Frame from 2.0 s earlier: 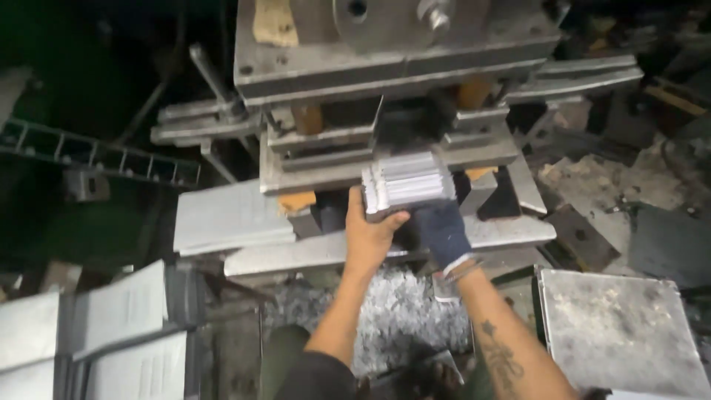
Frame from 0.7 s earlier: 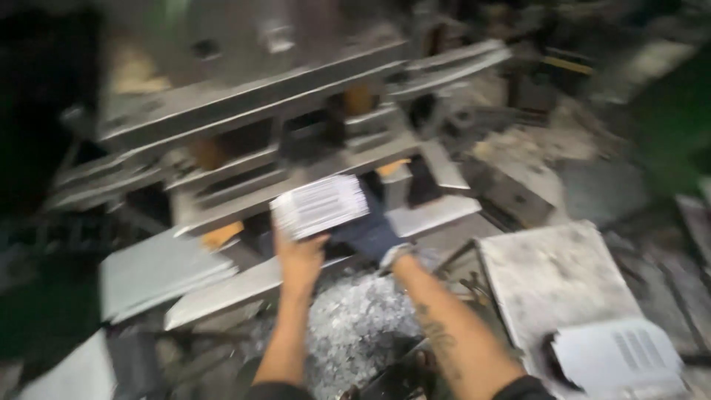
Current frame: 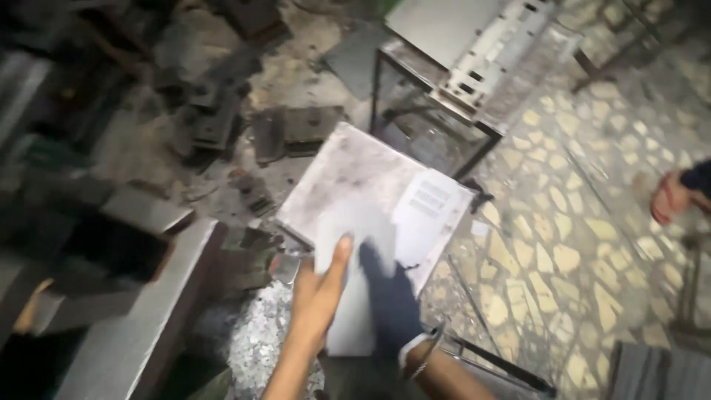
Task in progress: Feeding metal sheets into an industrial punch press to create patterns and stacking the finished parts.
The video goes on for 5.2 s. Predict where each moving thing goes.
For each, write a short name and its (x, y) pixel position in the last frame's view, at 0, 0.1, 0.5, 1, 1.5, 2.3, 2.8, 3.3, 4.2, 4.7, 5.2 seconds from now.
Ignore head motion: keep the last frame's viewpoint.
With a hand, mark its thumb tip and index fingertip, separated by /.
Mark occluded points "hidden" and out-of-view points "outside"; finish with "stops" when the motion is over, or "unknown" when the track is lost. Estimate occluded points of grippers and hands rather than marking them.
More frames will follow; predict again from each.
stack of punched metal sheets: (355, 272) (392, 256) (417, 226) (393, 240) (379, 242) (399, 246) (446, 253) (436, 254) outside outside hidden
slotted metal sheet: outside outside outside outside outside outside outside outside outside (214, 163) (161, 220)
left hand: (340, 240)/(338, 245) (379, 224)/(364, 231) (415, 220)/(380, 195) (404, 213)/(396, 210) (336, 233)/(325, 245) (360, 254)/(366, 252) (401, 236)/(383, 229) (422, 236)/(407, 230) (202, 198)/(201, 193) (163, 174)/(172, 178) (78, 266)/(101, 257)
right hand: (366, 250)/(373, 246) (409, 235)/(404, 231) (425, 235)/(452, 239) (417, 250)/(425, 224) (424, 167)/(448, 159) (423, 184)/(425, 211) (505, 232)/(498, 238) (442, 258)/(455, 264) (370, 334)/(411, 295) (373, 369)/(390, 335) (309, 351)/(309, 325)

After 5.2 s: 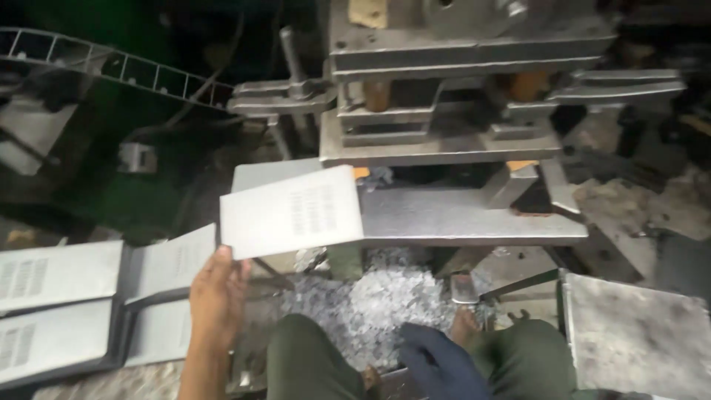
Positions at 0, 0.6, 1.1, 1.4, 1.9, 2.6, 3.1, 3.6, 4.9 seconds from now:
slotted metal sheet: (292, 213) hidden hidden hidden hidden hidden hidden (282, 261) (268, 273)
left hand: (222, 245)/(235, 241) (216, 248)/(228, 241) (239, 305)/(178, 282) (235, 313)/(166, 289) (238, 318)/(167, 296) (242, 319)/(170, 297) stops
right hand: (411, 355)/(409, 330) (308, 179)/(314, 179) (279, 177)/(286, 177) (265, 172)/(273, 170) (260, 172)/(267, 168) (260, 174)/(268, 172) (263, 178)/(257, 182) (325, 263)/(321, 272) (282, 224)/(284, 215)

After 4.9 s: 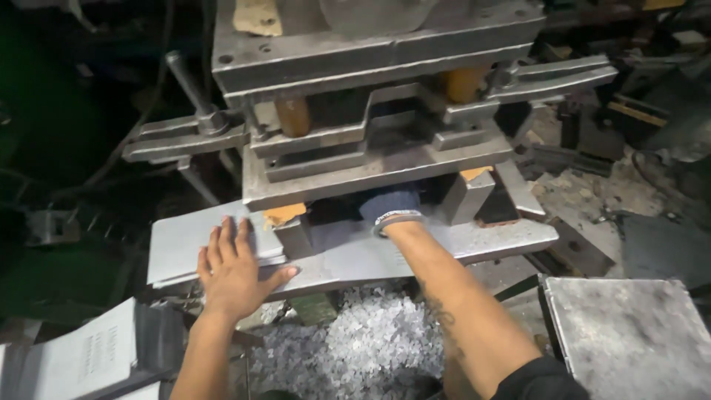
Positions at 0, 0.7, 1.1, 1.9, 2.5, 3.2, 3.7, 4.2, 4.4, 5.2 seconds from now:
slotted metal sheet: (211, 242) (211, 242) (211, 242) (190, 262) (162, 293) hidden hidden hidden hidden (383, 250)
slotted metal sheet: hidden hidden hidden hidden (200, 255) (200, 255) (202, 259) (202, 258) (198, 272) (201, 302)
left hand: (296, 272)/(237, 219) (296, 272)/(239, 220) (296, 271)/(239, 221) (134, 305)/(137, 314) (108, 345)/(127, 335) (288, 213)/(311, 210) (180, 296)/(156, 293) (169, 318)/(177, 316) (155, 335)/(162, 337) (143, 368)/(156, 357)
right hand: (367, 196)/(370, 187) (371, 199)/(373, 191) (377, 201)/(378, 196) (420, 305)/(408, 302) (406, 320)/(391, 321) (382, 160)/(388, 166) (384, 153)/(388, 158) (384, 148)/(391, 156) (386, 145)/(386, 156) (406, 271)/(392, 277)

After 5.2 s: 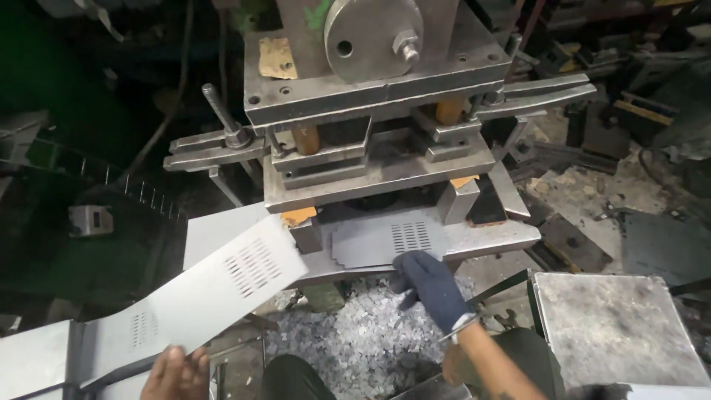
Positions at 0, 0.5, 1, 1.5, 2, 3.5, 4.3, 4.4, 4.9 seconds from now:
slotted metal sheet: (222, 289) (391, 168) hidden hidden hidden (381, 244) (381, 244) (381, 244) hidden
slotted metal sheet: (220, 231) (220, 231) (220, 231) (230, 239) (219, 255) hidden hidden (376, 168) (399, 242)
slotted metal sheet: hidden hidden hidden hidden hidden (229, 257) (207, 271) (194, 288) (309, 235)
left hand: (172, 348)/(183, 339) (316, 200)/(333, 198) (202, 262)/(208, 257) (217, 269)/(174, 270) (173, 310)/(190, 310) (212, 324)/(227, 320) (159, 321)/(174, 322) (134, 340)/(150, 340) (228, 281)/(242, 276)
right hand: (407, 258)/(395, 265) (386, 189)/(383, 189) (383, 152)/(388, 156) (382, 150)/(389, 159) (388, 141)/(378, 147) (382, 147)/(389, 154) (386, 154)/(385, 159) (397, 170)/(385, 183) (409, 256)/(401, 268)

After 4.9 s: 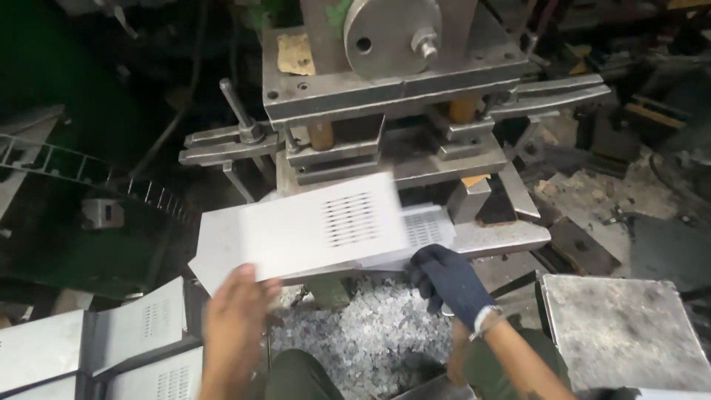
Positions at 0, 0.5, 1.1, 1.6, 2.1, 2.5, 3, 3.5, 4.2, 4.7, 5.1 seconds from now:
slotted metal sheet: (411, 236) (395, 232) (395, 232) (395, 232) hidden hidden hidden hidden hidden hidden hidden
slotted metal sheet: (322, 226) hidden hidden hidden (408, 218) (390, 239) (388, 233) stops
slotted metal sheet: (220, 262) (220, 262) (243, 245) (240, 245) (201, 274) (382, 182) (379, 148) (402, 161) hidden hidden hidden
left hand: (243, 268)/(257, 264) (319, 214)/(338, 213) (190, 292)/(215, 291) (198, 294)/(213, 298) (142, 331)/(156, 326) (307, 214)/(323, 211) (296, 271)/(311, 268) (286, 315)/(296, 312) (281, 336)/(289, 333) (224, 318)/(244, 315) (209, 279)/(222, 278)
right hand: (421, 250)/(413, 262) (389, 145)/(394, 148) (398, 141)/(405, 148) (409, 158)/(410, 152) (435, 246)/(418, 247) (412, 239)/(403, 238) (393, 138)/(399, 143) (412, 172)/(400, 167) (388, 145)/(393, 151) (400, 142)/(405, 148) (399, 142)/(404, 147)

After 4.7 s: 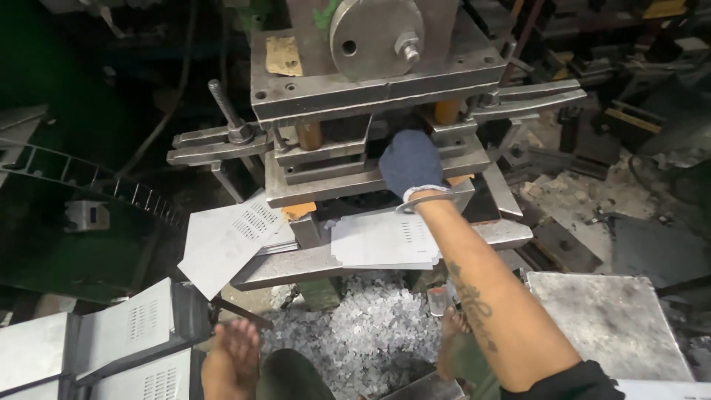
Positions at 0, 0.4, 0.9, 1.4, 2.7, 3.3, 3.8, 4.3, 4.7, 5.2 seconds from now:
slotted metal sheet: hidden hidden (385, 172) (411, 236) (380, 239) (380, 239) hidden hidden hidden hidden
slotted metal sheet: (232, 246) (236, 243) (217, 291) (325, 232) hidden (384, 172) (411, 241) (384, 241) stops
slotted metal sheet: hidden hidden (234, 232) (234, 232) (241, 234) (207, 289) (326, 227) hidden hidden hidden
left hand: (218, 328)/(238, 324) (203, 287)/(216, 287) (182, 343)/(188, 342) (252, 287)/(262, 280) (227, 261)/(187, 261) (172, 337)/(181, 327) (252, 274)/(268, 268) (292, 233)/(306, 226) (189, 256)/(188, 252) (214, 290)/(203, 290)
right hand: (392, 150)/(397, 156) (391, 151)/(396, 156) (409, 182)/(393, 188) (407, 265)/(398, 268) (390, 151)/(396, 154) (408, 183)/(394, 196) (403, 271)/(394, 273) (376, 152)/(382, 153) (386, 153)/(393, 158) (390, 145)/(390, 151)

